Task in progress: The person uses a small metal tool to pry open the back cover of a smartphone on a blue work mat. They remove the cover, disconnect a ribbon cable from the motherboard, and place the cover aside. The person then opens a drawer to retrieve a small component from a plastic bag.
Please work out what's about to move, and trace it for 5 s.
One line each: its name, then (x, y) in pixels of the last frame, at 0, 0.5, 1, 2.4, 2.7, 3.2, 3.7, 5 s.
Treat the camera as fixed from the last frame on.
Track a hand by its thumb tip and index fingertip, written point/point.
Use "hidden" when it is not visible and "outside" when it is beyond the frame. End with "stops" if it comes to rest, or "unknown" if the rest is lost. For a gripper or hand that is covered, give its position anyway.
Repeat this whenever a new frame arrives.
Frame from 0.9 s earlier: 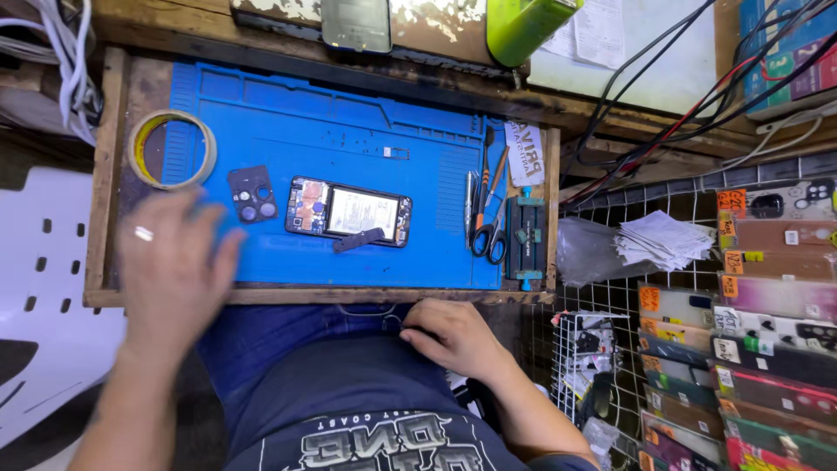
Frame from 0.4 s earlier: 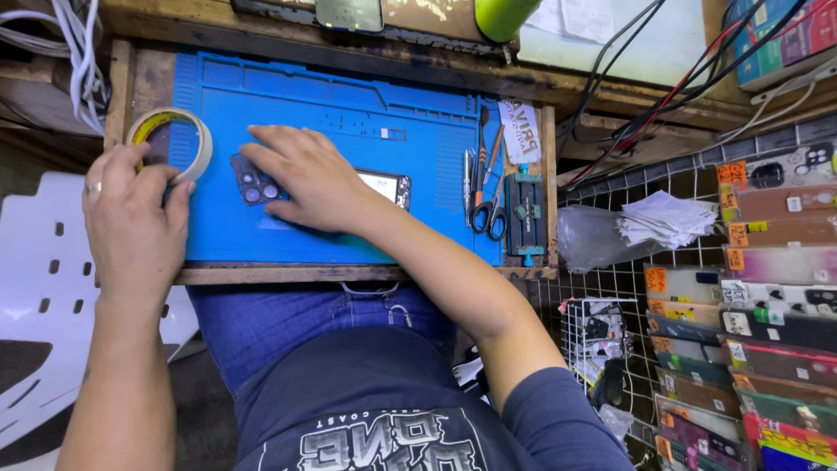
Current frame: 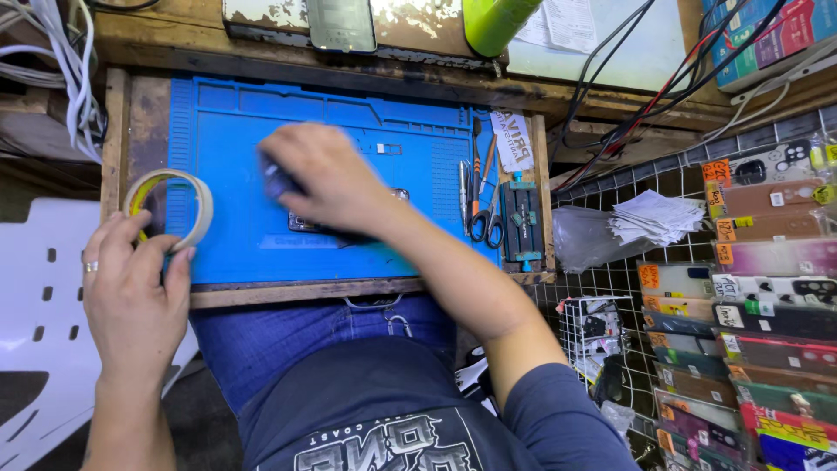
roll of masking tape: (167, 211) (219, 210) (201, 206) stops
dark phone cover with camera holes: (276, 177) (396, 24) (399, 24) hidden hidden hidden hidden hidden
wooden drawer lined with blue mat: (327, 186) (327, 186) (327, 186) (318, 194) (315, 197) (310, 201) (305, 198) (301, 219)
left hand: (187, 254)/(174, 248) (232, 258)/(218, 232) (284, 310)/(253, 248) (295, 308)/(268, 285) (294, 312)/(264, 290) (292, 310)/(262, 293) (290, 310)/(265, 294) (256, 370)/(233, 354)
right hand: (287, 191)/(269, 148) (393, 38)/(399, 5) (431, 203)/(431, 182) (423, 273)/(430, 282) (419, 276)/(427, 286) (419, 270)/(426, 281) (361, 343)/(372, 344) (348, 367)/(360, 358)

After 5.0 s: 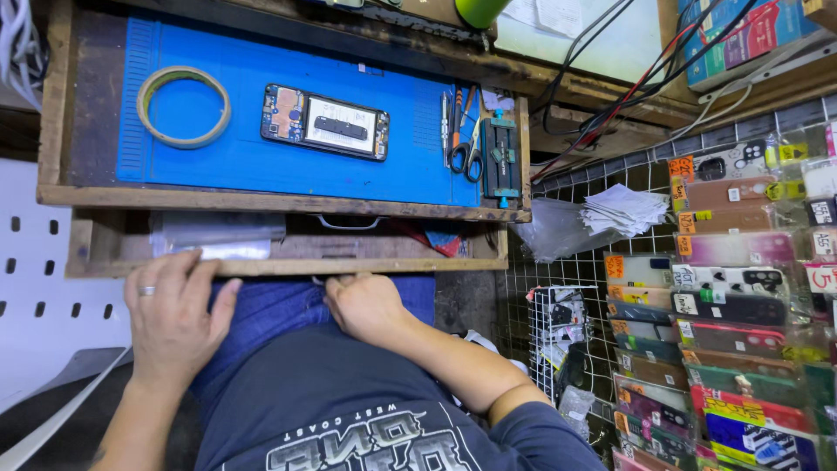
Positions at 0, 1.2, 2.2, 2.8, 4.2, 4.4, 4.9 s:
wooden storage drawer: (290, 246) (301, 269) stops
clear plastic parts box with lid: (216, 235) (221, 266) (208, 277) stops
left hand: (235, 288)/(212, 267) (194, 315)/(170, 281) (176, 273)/(165, 258) (181, 272)/(167, 257) stops
right hand: (328, 303)/(340, 295) (294, 302)/(273, 258) (270, 295)/(261, 278) (262, 286)/(243, 276) (266, 275)/(264, 278) (266, 274)/(264, 276) (279, 263)/(278, 262)

